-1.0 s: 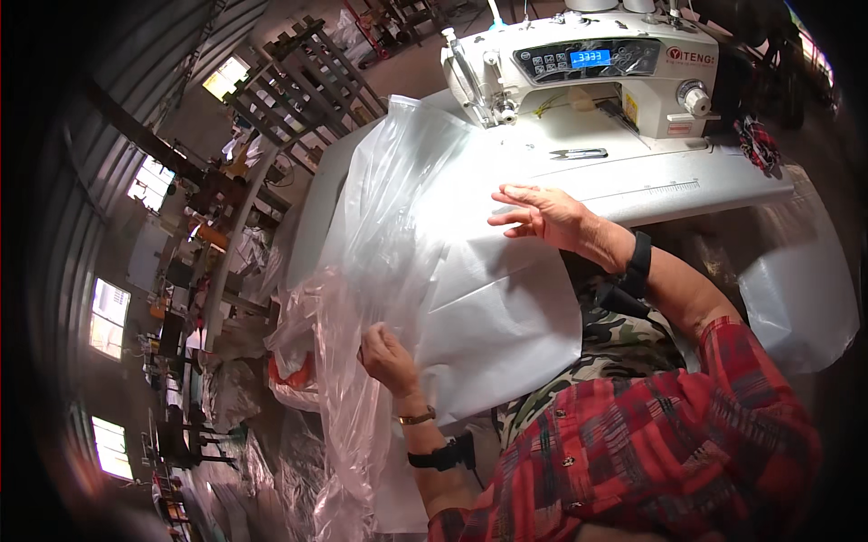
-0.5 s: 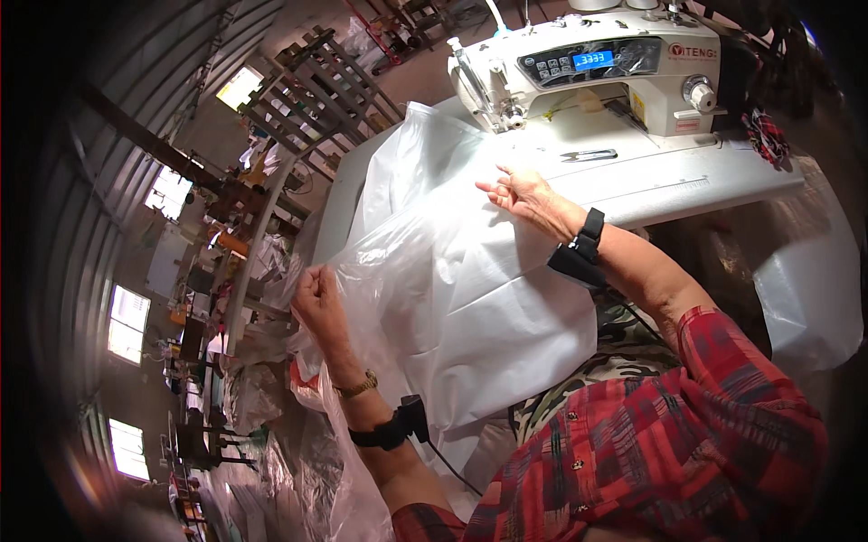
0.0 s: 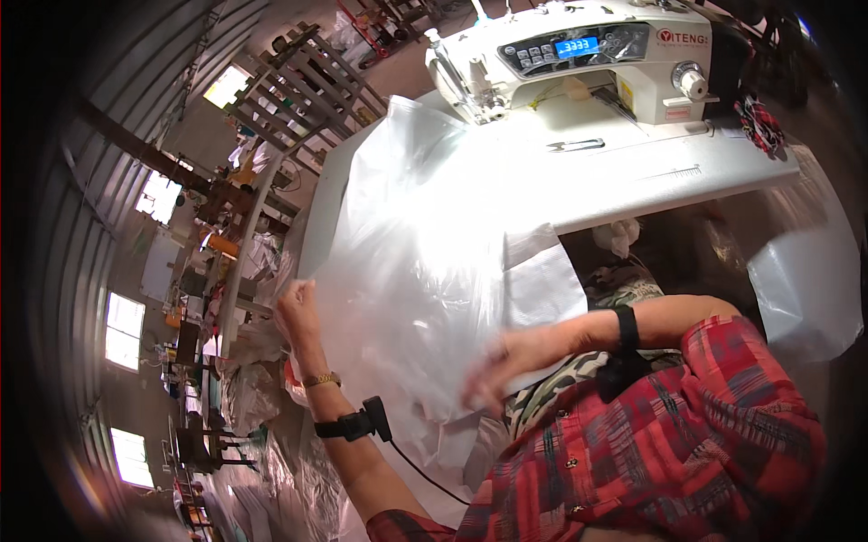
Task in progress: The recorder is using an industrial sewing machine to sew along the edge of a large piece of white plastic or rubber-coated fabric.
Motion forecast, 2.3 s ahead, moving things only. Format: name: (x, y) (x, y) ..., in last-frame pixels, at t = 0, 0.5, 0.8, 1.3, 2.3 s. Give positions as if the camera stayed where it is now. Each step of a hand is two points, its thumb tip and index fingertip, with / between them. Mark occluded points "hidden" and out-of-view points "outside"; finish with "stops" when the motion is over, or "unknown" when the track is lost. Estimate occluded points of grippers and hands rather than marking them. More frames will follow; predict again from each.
translucent plastic sheet: (404, 285) (435, 298) (422, 313) (423, 336) (428, 308)
left hand: (312, 282)/(308, 285) (345, 256)/(341, 242) (507, 268)/(512, 257) (519, 299)/(513, 301) (534, 307)/(530, 308)
right hand: (494, 390)/(477, 399) (526, 305)/(515, 304) (520, 319)/(516, 322) (519, 360)/(526, 368) (546, 358)/(563, 356)

